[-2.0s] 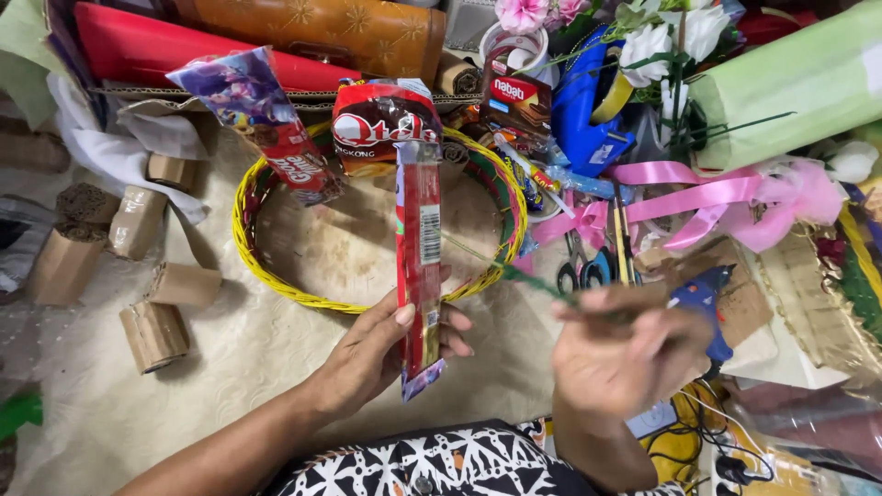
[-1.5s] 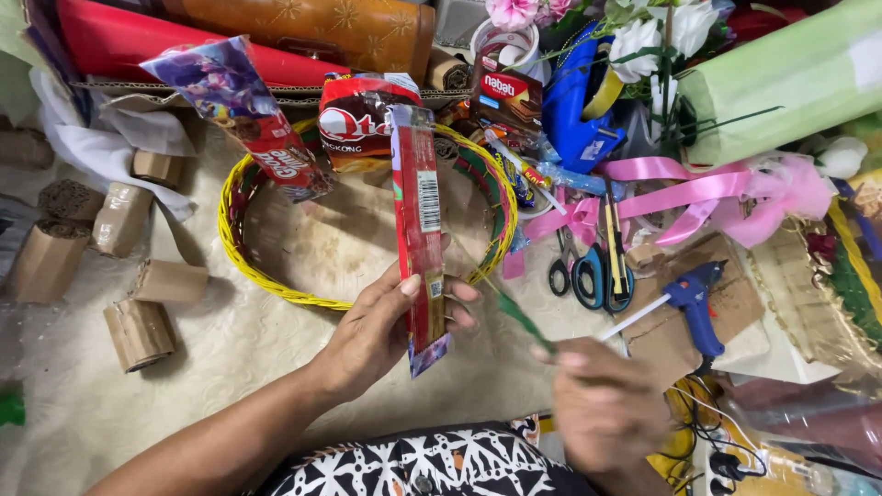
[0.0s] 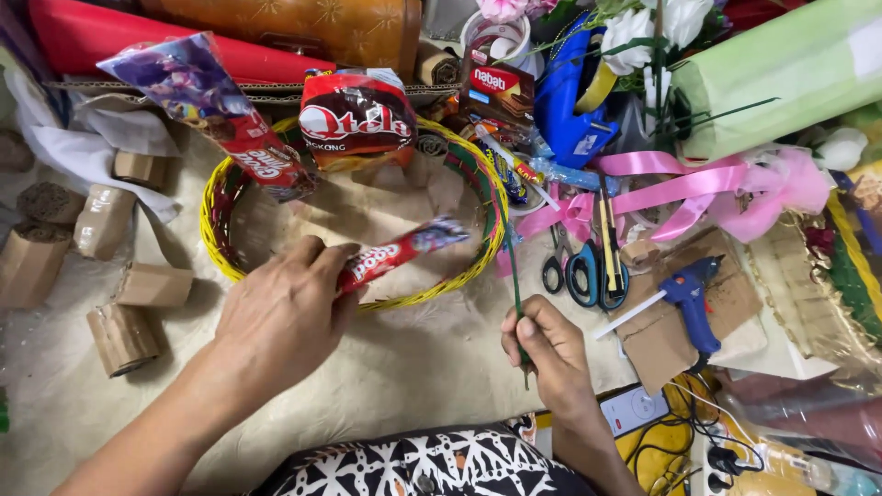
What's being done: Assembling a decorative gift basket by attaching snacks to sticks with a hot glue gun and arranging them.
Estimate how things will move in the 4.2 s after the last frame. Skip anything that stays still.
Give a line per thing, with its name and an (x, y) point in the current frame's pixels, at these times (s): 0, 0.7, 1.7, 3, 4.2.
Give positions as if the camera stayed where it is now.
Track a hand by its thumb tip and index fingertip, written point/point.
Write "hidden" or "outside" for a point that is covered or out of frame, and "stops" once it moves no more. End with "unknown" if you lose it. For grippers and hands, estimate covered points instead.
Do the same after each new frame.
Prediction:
long red Good Time cookie packet: (375, 262) (310, 259) stops
thin green-wrapped stick: (515, 282) (445, 259) (425, 242) (430, 249) (421, 267)
left hand: (360, 288)/(349, 259) (456, 257)/(454, 281) (449, 251)/(414, 267) (456, 267)/(410, 271) (445, 282)/(406, 294)
right hand: (520, 322)/(504, 333) (465, 318)/(463, 324) (450, 313)/(433, 282) (461, 306)/(455, 292) (439, 296)/(456, 308)

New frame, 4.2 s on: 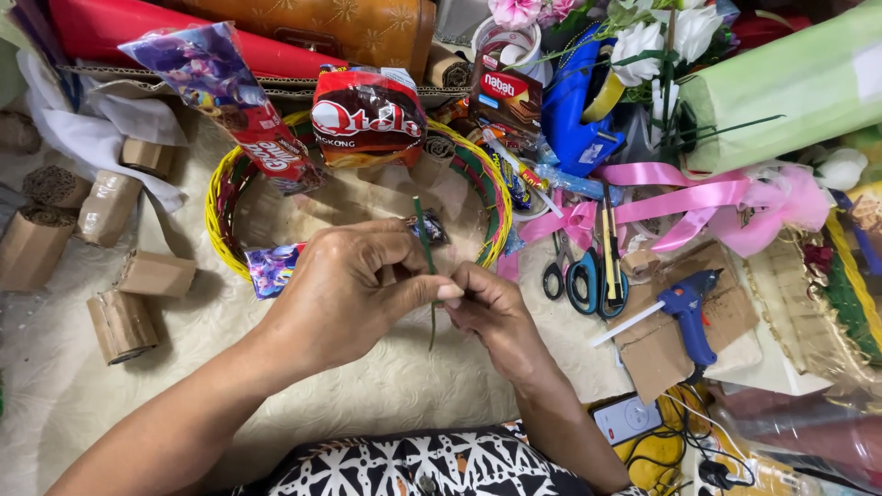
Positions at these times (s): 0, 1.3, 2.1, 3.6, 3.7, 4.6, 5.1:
thin green-wrapped stick: (430, 269) (443, 268) (451, 251) (450, 231) (458, 234) (448, 214) (471, 211)
left hand: (454, 284)/(415, 294) (441, 247)/(449, 236) (462, 268)/(452, 273) (471, 281)/(469, 256) (470, 284)/(466, 262) (462, 259)/(449, 235) (421, 197)/(453, 204)
right hand: (445, 298)/(461, 311) (447, 325)/(446, 341) (456, 308)/(458, 314) (455, 314)/(453, 317) (453, 321)/(452, 323) (454, 307)/(446, 317) (466, 303)/(454, 319)

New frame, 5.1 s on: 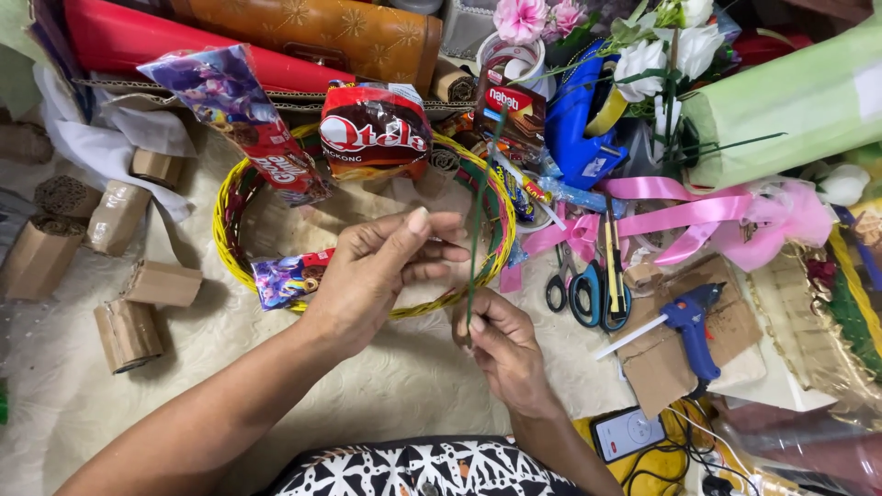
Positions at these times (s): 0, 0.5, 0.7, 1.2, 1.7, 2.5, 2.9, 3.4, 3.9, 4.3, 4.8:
thin green-wrapped stick: (477, 225) (465, 198) (471, 208) (457, 198) (457, 202) (487, 211) (487, 189) (525, 178) (470, 181) stops
left hand: (429, 212)/(460, 218) (400, 190)/(448, 206) (395, 189)/(442, 202) (389, 189)/(436, 200) (470, 272)/(462, 262) (478, 285)/(482, 250) (472, 284)/(479, 275) (482, 292)/(480, 273) (474, 280)/(480, 280) (479, 291)/(478, 269) (474, 276)/(481, 263)

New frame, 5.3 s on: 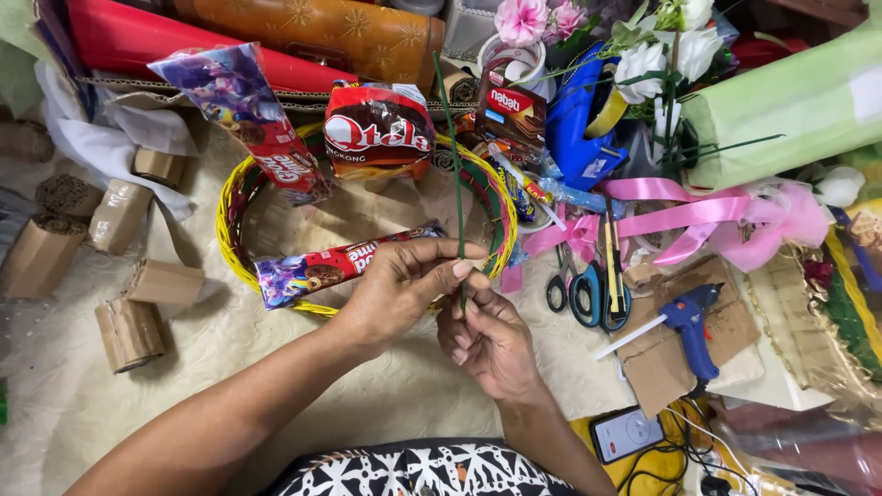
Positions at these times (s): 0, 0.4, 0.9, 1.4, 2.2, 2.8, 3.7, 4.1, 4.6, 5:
long red Good Time cookie packet: (347, 262) (347, 262) (347, 262) (347, 262) (347, 262) (347, 262) (347, 262) (392, 249) (422, 261) (417, 251)
thin green-wrapped stick: (458, 179) (450, 188) (453, 188) (441, 180) (424, 185) (495, 177) (545, 188) (602, 205) (533, 279) (480, 257)
left hand: (472, 268)/(484, 248) (468, 266)/(482, 246) (466, 257)/(479, 239) (459, 250)/(473, 232) (456, 243)/(472, 225) (466, 272)/(480, 262) (463, 275)/(461, 228) (376, 265)/(375, 248) (426, 266)/(450, 255) (428, 248)/(437, 245)
right hand: (468, 301)/(461, 312) (467, 298)/(455, 309) (471, 302)/(451, 303) (472, 300)/(456, 302) (503, 267)/(492, 254) (485, 192)/(469, 200) (520, 183)/(505, 180) (584, 187)/(566, 182) (531, 284)/(516, 268) (496, 260)/(482, 247)

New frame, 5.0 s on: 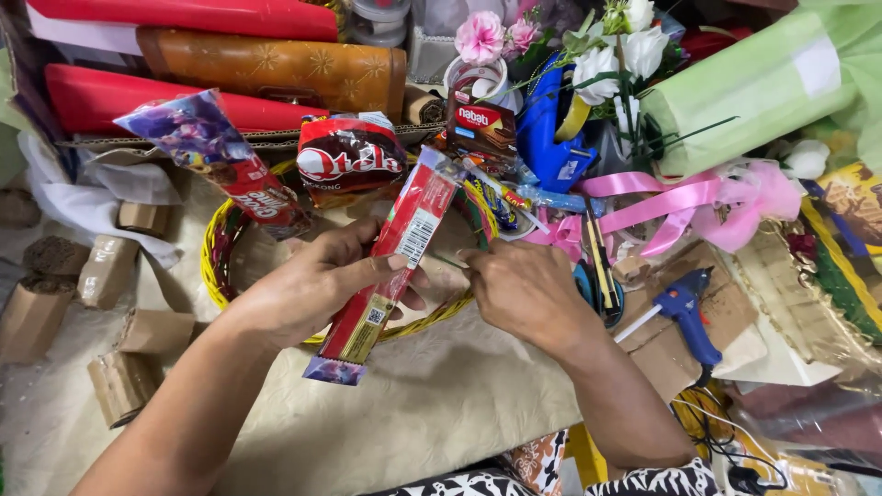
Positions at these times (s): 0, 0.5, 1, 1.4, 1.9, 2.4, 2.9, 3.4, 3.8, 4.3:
long red Good Time cookie packet: (391, 265) (404, 268) (390, 252) (397, 259) (429, 295) (433, 297) (406, 280) (410, 277) stops
left hand: (406, 262)/(417, 258) (414, 256)/(426, 252) (401, 238)/(412, 237) (405, 252)/(421, 237) (433, 300)/(454, 285) (437, 306)/(463, 283) (413, 256)/(444, 258) stops
right hand: (480, 267)/(466, 257) (585, 139)/(588, 129) (498, 219)/(503, 216) (517, 285)/(507, 246) (711, 329)/(733, 319) (612, 185)/(617, 166) (585, 135)/(586, 162) (598, 146)/(588, 158) (575, 166)/(572, 183) (567, 170)/(564, 184)

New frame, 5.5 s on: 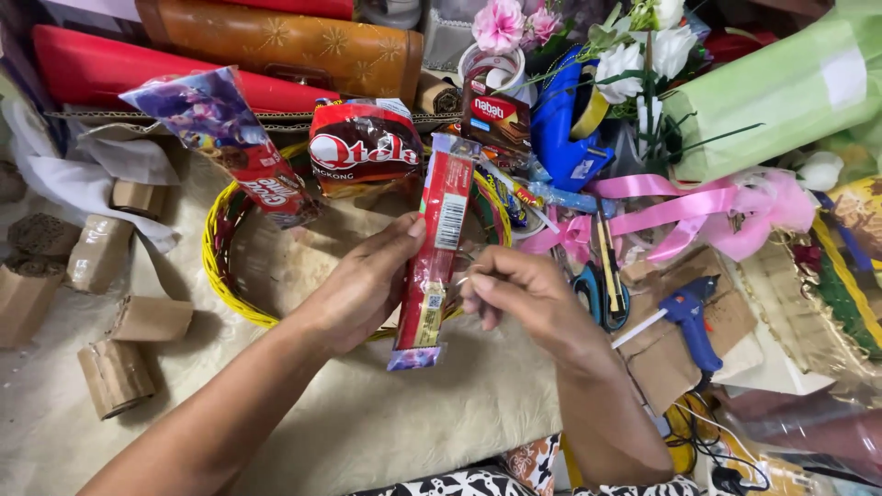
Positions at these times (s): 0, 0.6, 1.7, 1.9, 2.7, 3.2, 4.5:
long red Good Time cookie packet: (436, 248) (444, 246) (426, 254) (430, 259) (442, 266) (432, 246) (435, 280)
blue hot glue gun: (688, 306) (688, 306) (688, 306) (688, 306) (688, 306) (688, 303) (522, 359)
left hand: (426, 222)/(437, 215) (437, 242)/(465, 218) (437, 249)/(435, 243) (440, 244)/(441, 234) (414, 231)/(454, 226) (415, 224)/(444, 217) (428, 244)/(446, 266)
right hand: (475, 278)/(464, 293) (460, 268)/(449, 280) (437, 296)/(456, 323) (435, 309)/(453, 318) (714, 344)/(733, 329) (694, 359)/(718, 341) (545, 385)/(547, 347)

